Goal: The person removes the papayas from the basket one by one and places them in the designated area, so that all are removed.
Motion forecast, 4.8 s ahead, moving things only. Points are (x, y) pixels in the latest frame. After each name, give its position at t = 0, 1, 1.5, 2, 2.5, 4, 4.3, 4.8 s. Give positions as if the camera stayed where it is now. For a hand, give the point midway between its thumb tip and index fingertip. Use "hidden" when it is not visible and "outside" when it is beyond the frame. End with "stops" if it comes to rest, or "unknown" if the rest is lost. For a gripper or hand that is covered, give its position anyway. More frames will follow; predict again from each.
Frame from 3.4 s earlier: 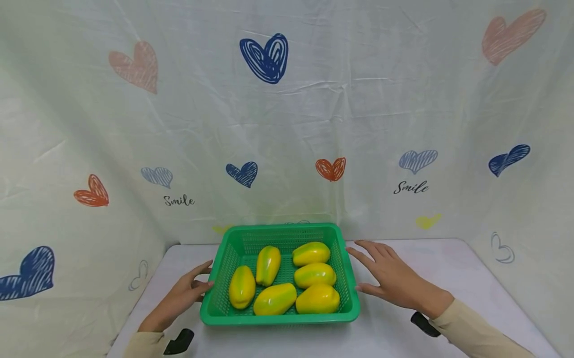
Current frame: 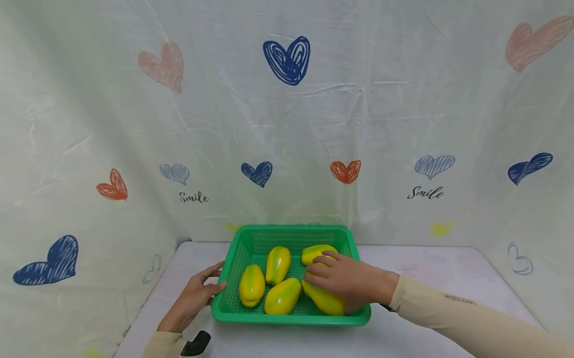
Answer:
yellow-green papaya: (326, 296) (367, 266) (384, 267) (391, 273) stops
right hand: (319, 298) (363, 269) (381, 268) (387, 273) (385, 276) (386, 270) (373, 259) (338, 271)

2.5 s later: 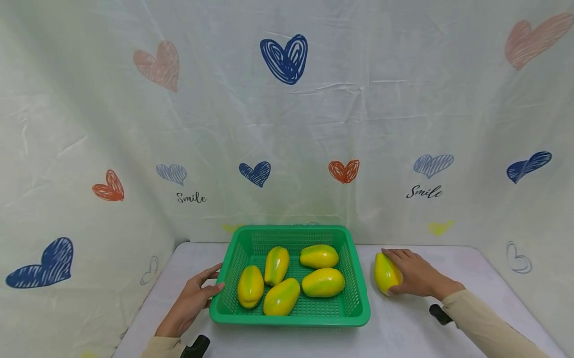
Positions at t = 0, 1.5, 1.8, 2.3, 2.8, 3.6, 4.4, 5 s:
right hand: (384, 276) (385, 269) (372, 259) (336, 271) (320, 287) (318, 298) (319, 300) (320, 282)

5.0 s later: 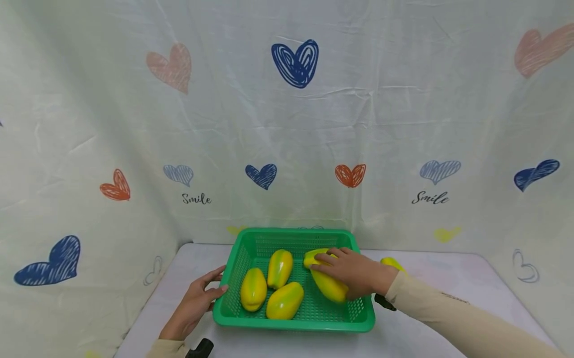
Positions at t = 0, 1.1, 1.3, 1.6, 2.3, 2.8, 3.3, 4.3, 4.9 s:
yellow-green papaya: (330, 282) (408, 267) (422, 269) (432, 273) (430, 280) (427, 279) (424, 279) (429, 277) (431, 273)
right hand: (324, 286) (405, 271) (418, 275) (428, 279) (427, 284) (424, 284) (424, 285) (427, 284) (417, 270)

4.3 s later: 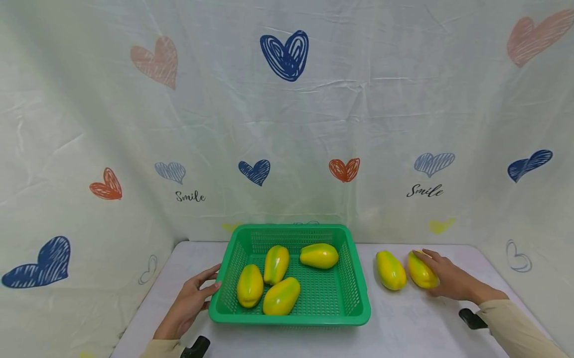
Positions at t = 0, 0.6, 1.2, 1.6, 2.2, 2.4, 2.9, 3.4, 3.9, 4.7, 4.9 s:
yellow-green papaya: (319, 256) (319, 256) (319, 256) (319, 256) (319, 256) (319, 257) (317, 258) (319, 264) (321, 269) (325, 262) (340, 259)
right hand: (422, 277) (412, 263) (363, 253) (337, 256) (316, 257) (314, 259) (313, 263) (315, 267) (318, 277) (319, 267) (336, 263)

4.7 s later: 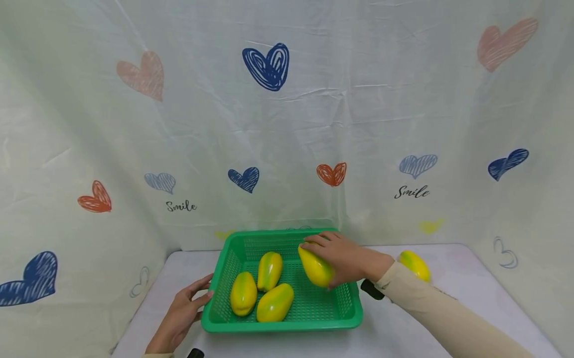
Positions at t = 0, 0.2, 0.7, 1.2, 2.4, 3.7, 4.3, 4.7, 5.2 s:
yellow-green papaya: (317, 266) (332, 262) (383, 266) (430, 270) (447, 274) (440, 271) stops
right hand: (311, 271) (326, 266) (379, 268) (425, 275) (444, 278) (439, 276) (440, 276) (442, 275) (444, 270)

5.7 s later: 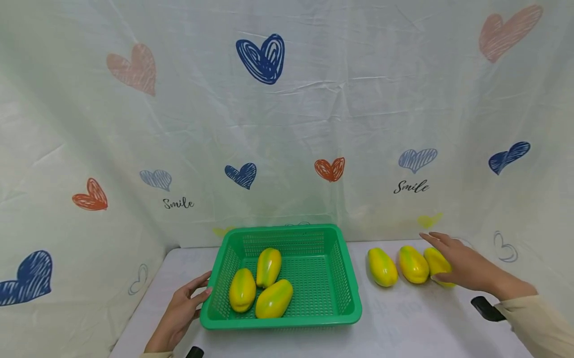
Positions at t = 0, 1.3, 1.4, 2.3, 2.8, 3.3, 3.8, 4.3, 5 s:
yellow-green papaya: (274, 299) (274, 299) (274, 299) (274, 299) (274, 299) (273, 301) (273, 302) (278, 302) (286, 300)
right hand: (426, 261) (329, 274) (323, 276) (295, 286) (286, 293) (278, 301) (271, 305) (267, 307) (278, 306)

